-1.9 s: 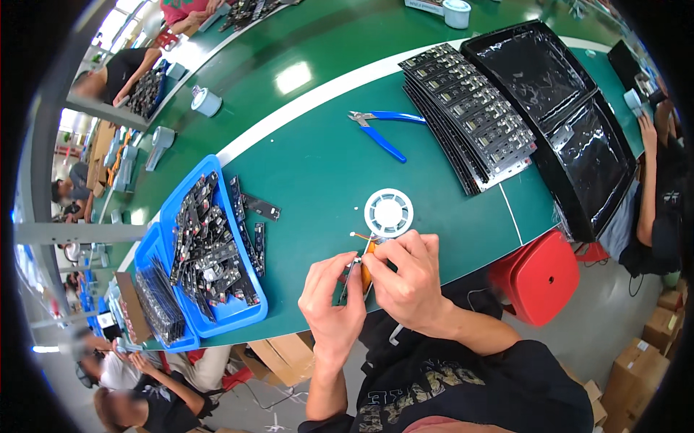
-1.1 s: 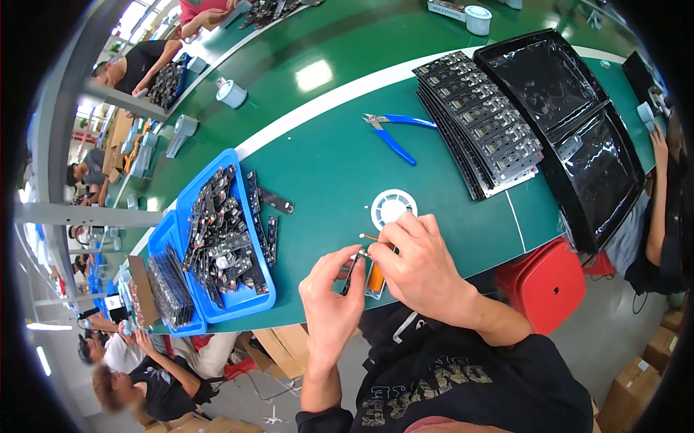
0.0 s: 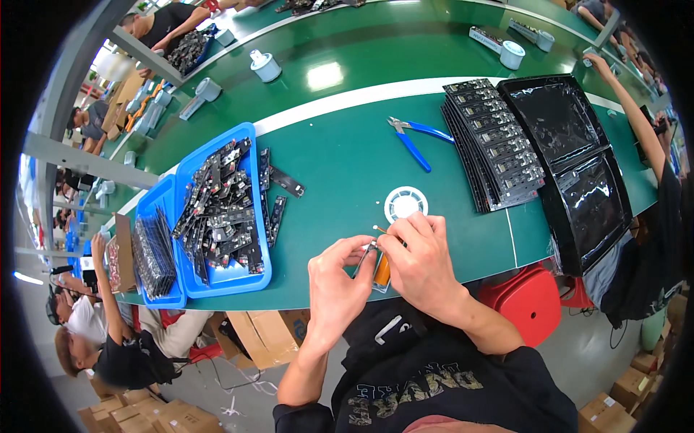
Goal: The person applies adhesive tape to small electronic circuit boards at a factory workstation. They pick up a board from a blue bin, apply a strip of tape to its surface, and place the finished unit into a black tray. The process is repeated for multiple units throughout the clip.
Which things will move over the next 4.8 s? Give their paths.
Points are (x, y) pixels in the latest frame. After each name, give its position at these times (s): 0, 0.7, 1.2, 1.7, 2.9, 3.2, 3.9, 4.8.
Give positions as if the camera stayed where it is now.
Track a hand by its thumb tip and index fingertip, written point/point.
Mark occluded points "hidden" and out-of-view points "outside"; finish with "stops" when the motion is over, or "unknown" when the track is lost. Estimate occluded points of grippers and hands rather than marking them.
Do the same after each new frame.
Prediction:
left hand: (370, 253)/(369, 238) (369, 248)/(362, 233) (370, 238)/(369, 231) (374, 240)/(373, 227) (371, 244)/(368, 215) (374, 242)/(373, 223) (376, 241)/(362, 251) (370, 243)/(361, 256)

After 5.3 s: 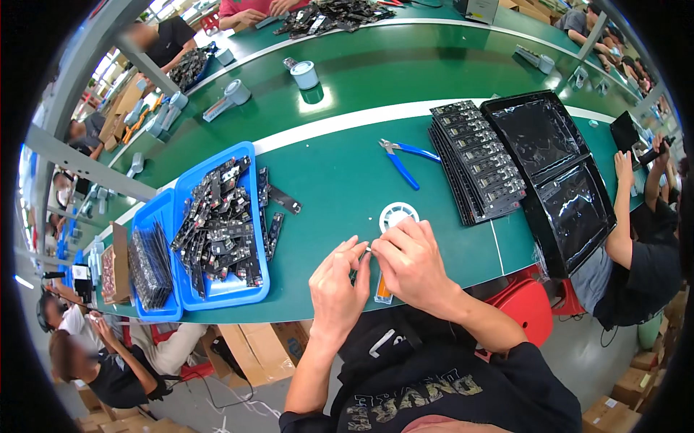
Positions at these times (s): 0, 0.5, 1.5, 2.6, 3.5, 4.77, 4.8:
light blue handheld fan body with orange battery: (393, 232) (393, 232) (385, 245) (373, 246) (384, 238) stops
small black circuit board: (357, 267) (357, 273) (339, 256) (341, 263) (347, 254) (362, 253) (361, 252)
left hand: (364, 253)/(356, 258) (367, 255)/(358, 264) (349, 251)/(336, 239) (355, 262)/(342, 238) (358, 255)/(350, 237) (371, 254)/(368, 237) (372, 254)/(368, 236)
right hand: (378, 253)/(378, 249) (380, 254)/(378, 251) (394, 257)/(404, 226) (378, 249)/(377, 242) (380, 274)/(387, 246) (394, 273)/(397, 254) (394, 273)/(397, 254)

